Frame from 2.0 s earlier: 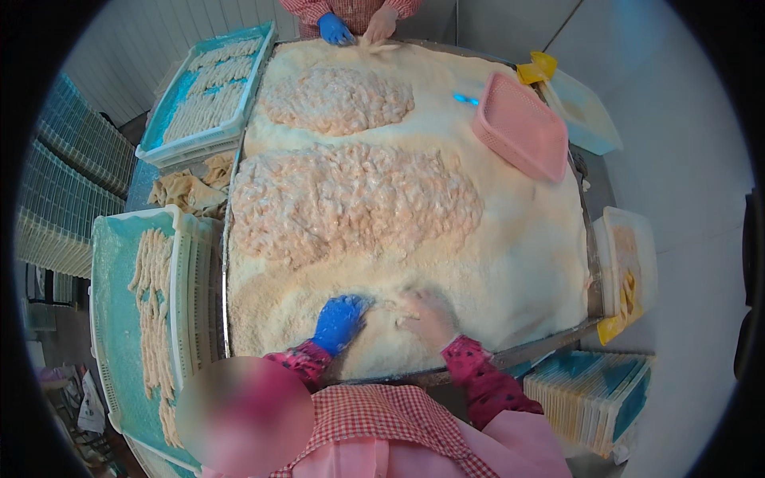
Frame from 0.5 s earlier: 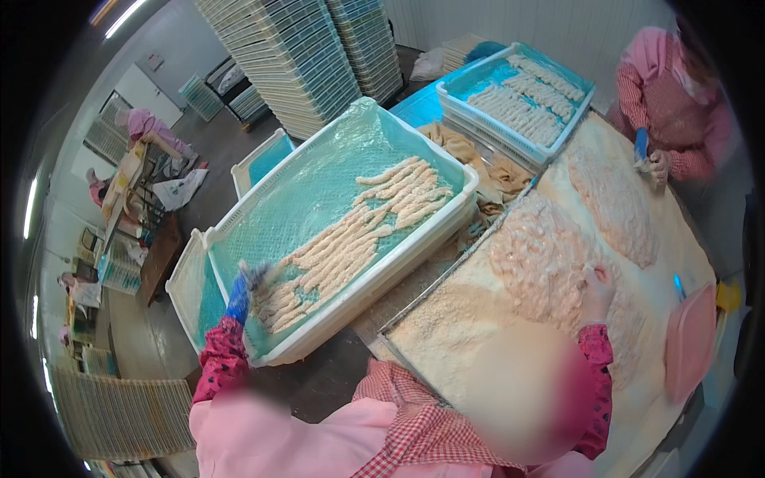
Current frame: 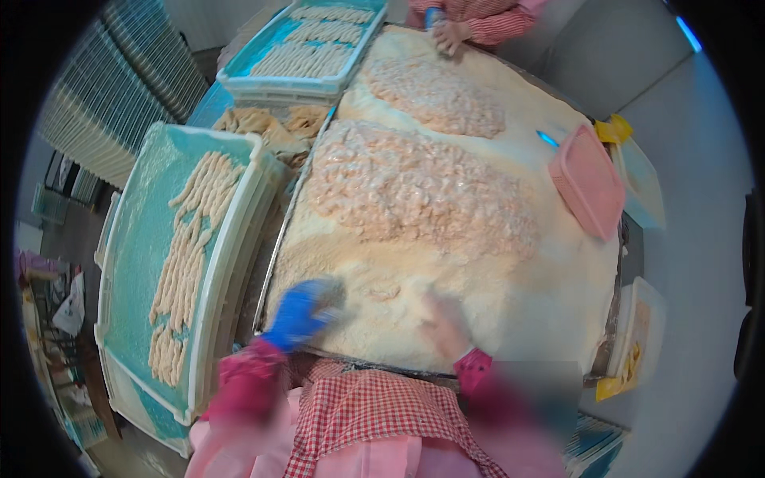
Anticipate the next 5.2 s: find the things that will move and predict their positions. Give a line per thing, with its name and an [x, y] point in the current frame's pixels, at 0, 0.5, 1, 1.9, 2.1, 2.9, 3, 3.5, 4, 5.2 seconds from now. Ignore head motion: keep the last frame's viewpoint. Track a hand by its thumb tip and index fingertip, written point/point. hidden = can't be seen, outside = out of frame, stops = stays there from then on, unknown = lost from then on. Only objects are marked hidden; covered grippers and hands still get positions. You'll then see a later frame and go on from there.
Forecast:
pale chicken strip: [382, 293] [389, 294] [410, 296] [260, 240] [123, 250] hidden hidden hidden hidden hidden
pale chicken strip: hidden hidden hidden hidden [393, 212] [415, 286] [427, 295] [421, 297] [395, 283] [327, 265]
left hand: [327, 309]/[324, 283] [378, 281]/[389, 274] [370, 286]/[394, 266] [237, 231]/[258, 214] [126, 247]/[138, 235] [396, 307]/[402, 280] [410, 310]/[424, 291] [412, 310]/[417, 301] [393, 287]/[396, 274] [295, 245]/[327, 238]
right hand: [436, 312]/[438, 292] [441, 310]/[439, 293] [401, 306]/[397, 280] [398, 229]/[400, 213] [398, 232]/[399, 218] [428, 311]/[436, 275] [440, 273]/[446, 247] [443, 243]/[444, 233] [440, 304]/[446, 282] [457, 190]/[464, 184]

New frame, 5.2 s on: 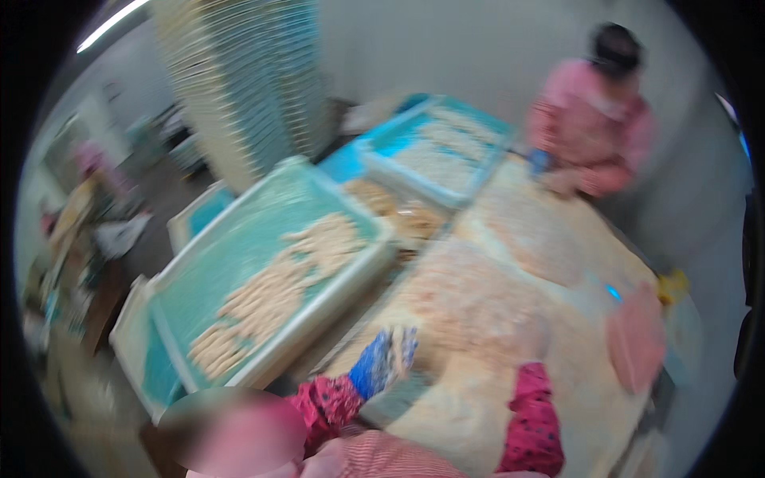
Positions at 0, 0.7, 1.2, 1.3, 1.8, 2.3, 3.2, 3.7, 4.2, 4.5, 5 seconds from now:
pale chicken strip: hidden [535, 314] [469, 400] [466, 398] [451, 390] [392, 278] hidden hidden hidden hidden hidden
pale chicken strip: hidden hidden hidden hidden hidden hidden [484, 362] [469, 395] [472, 399] [454, 382] [412, 341]
left hand: [377, 326]/[405, 330] [218, 295]/[214, 275] [441, 415]/[459, 396] [439, 407]/[453, 393] [439, 395]/[449, 380] [373, 258]/[394, 259] [289, 254]/[290, 238] [433, 398]/[447, 383] [459, 398]/[467, 403] [455, 382]/[467, 380] [392, 312]/[416, 307]
right hand: [520, 322]/[528, 318] [522, 323]/[528, 315] [471, 421]/[483, 407] [489, 422]/[500, 411] [446, 395]/[457, 369] [518, 319]/[521, 312] [483, 394]/[485, 378] [489, 426]/[504, 410] [473, 401]/[491, 386] [458, 394]/[467, 367] [534, 298]/[539, 297]

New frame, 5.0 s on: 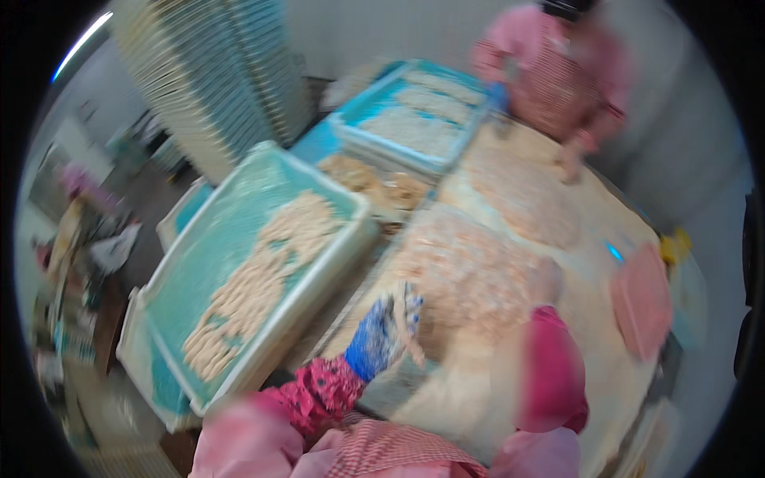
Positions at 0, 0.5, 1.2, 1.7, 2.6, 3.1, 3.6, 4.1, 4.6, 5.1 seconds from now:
pale chicken strip: [404, 323] [220, 272] hidden hidden hidden hidden hidden hidden hidden hidden
pale chicken strip: hidden [537, 261] [483, 382] [459, 378] [411, 368] [426, 370] [441, 375] [450, 377] [408, 362] [181, 343]
left hand: [379, 293]/[405, 285] [212, 252]/[227, 249] [457, 395]/[472, 373] [394, 329]/[401, 314] [408, 348]/[419, 351] [425, 352]/[438, 352] [425, 352]/[443, 347] [431, 366]/[451, 354] [396, 337]/[418, 334] [163, 314]/[180, 311]
right hand: [534, 266]/[540, 264] [539, 262]/[544, 257] [488, 394]/[507, 377] [401, 382]/[399, 370] [482, 389]/[485, 380] [474, 390]/[476, 380] [453, 390]/[456, 381] [437, 380]/[441, 352] [459, 347]/[479, 325] [518, 322]/[523, 310]

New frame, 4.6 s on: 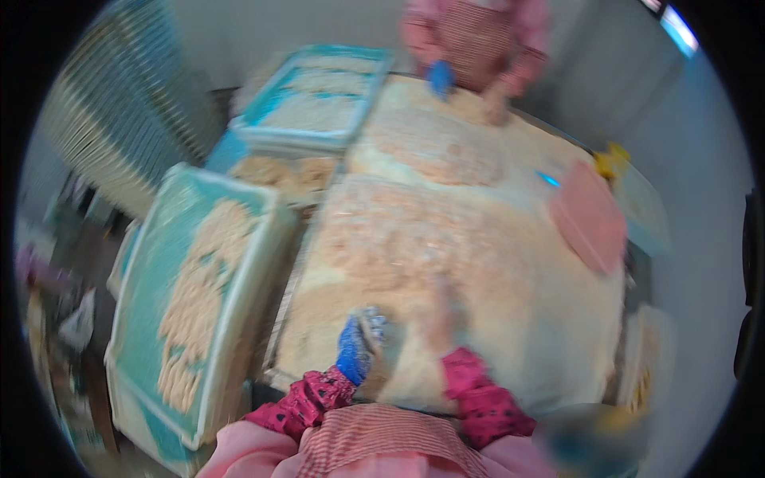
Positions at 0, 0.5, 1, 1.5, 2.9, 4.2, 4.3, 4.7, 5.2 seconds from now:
pale chicken strip: [371, 335] [164, 380] hidden hidden hidden hidden hidden hidden hidden
pale chicken strip: hidden hidden hidden [463, 283] [424, 334] [432, 338] [430, 333] [408, 329] [179, 277]
left hand: [351, 313]/[373, 305] [140, 356]/[154, 348] [244, 322]/[235, 295] [395, 354]/[404, 330] [409, 346]/[419, 325] [409, 339]/[412, 326] [414, 336]/[418, 325] [400, 328]/[412, 312] [160, 259]/[164, 253]
right hand: [415, 307]/[429, 281] [471, 270]/[472, 257] [453, 339]/[452, 329] [461, 293]/[464, 286] [441, 350]/[444, 331] [455, 357]/[455, 342] [459, 345]/[462, 328] [400, 339]/[411, 305] [455, 286]/[462, 275]

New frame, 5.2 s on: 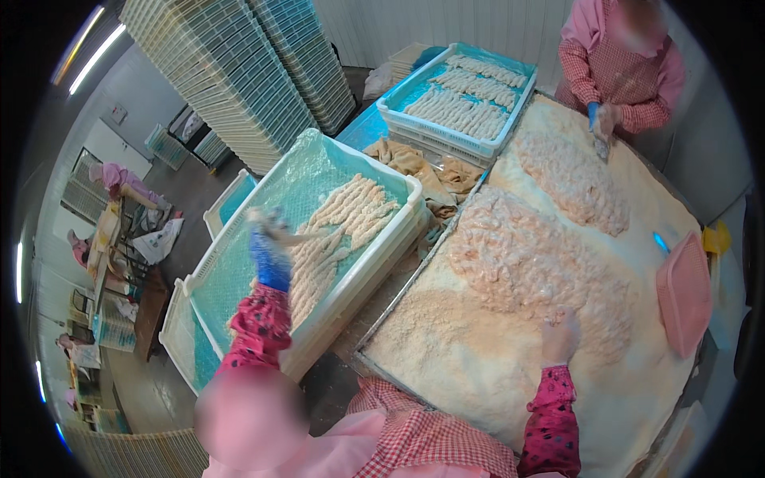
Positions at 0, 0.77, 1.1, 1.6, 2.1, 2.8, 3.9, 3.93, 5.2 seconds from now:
pale chicken strip: [552, 315] [538, 341] [547, 336] [508, 362] [510, 367] [418, 261] hidden hidden hidden
left hand: [272, 213]/[277, 208] [445, 349]/[452, 319] [520, 365]/[534, 354] [471, 369]/[487, 353] [501, 354]/[509, 348] [389, 239]/[411, 228] [477, 374]/[493, 351] [483, 378]/[499, 356] [497, 352]/[511, 349]
right hand: [550, 321]/[561, 313] [540, 378]/[550, 368] [523, 390]/[536, 377] [515, 386]/[527, 365] [523, 368]/[539, 350] [553, 308]/[552, 298] [525, 398]/[532, 388] [523, 401]/[530, 389] [519, 389]/[526, 380]

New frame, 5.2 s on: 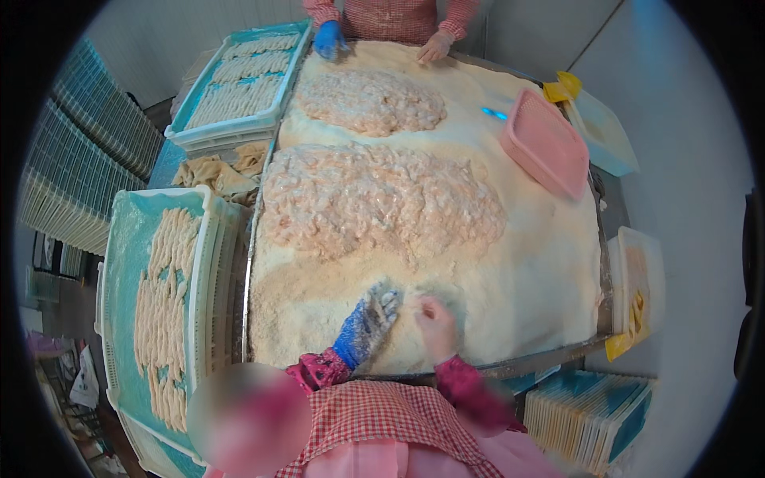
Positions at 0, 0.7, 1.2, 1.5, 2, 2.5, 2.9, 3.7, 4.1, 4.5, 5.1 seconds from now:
pale chicken strip: [382, 311] [376, 301] [288, 251] [131, 223] hidden hidden hidden hidden hidden hidden hidden
pale chicken strip: hidden hidden hidden [382, 194] [376, 298] [431, 307] [403, 308] [390, 306] [348, 305] [113, 241] [144, 240]
pale chicken strip: hidden hidden hidden hidden hidden hidden hidden hidden hidden [384, 200] [399, 275]
left hand: [365, 296]/[380, 285] [361, 306]/[371, 280] [256, 236]/[276, 222] [122, 218]/[136, 214] [187, 239]/[193, 223] [381, 307]/[379, 287] [389, 334]/[396, 304] [389, 313]/[387, 288] [330, 280]/[354, 273] [124, 241]/[133, 235] [227, 264]/[230, 252]
right hand: [413, 315]/[414, 303] [361, 308]/[358, 281] [391, 202]/[389, 187] [396, 204]/[396, 193] [412, 309]/[408, 296] [422, 313]/[433, 290] [412, 328]/[410, 306] [379, 304]/[378, 275] [380, 216]/[383, 203] [387, 206]/[383, 196] [396, 319]/[390, 305]

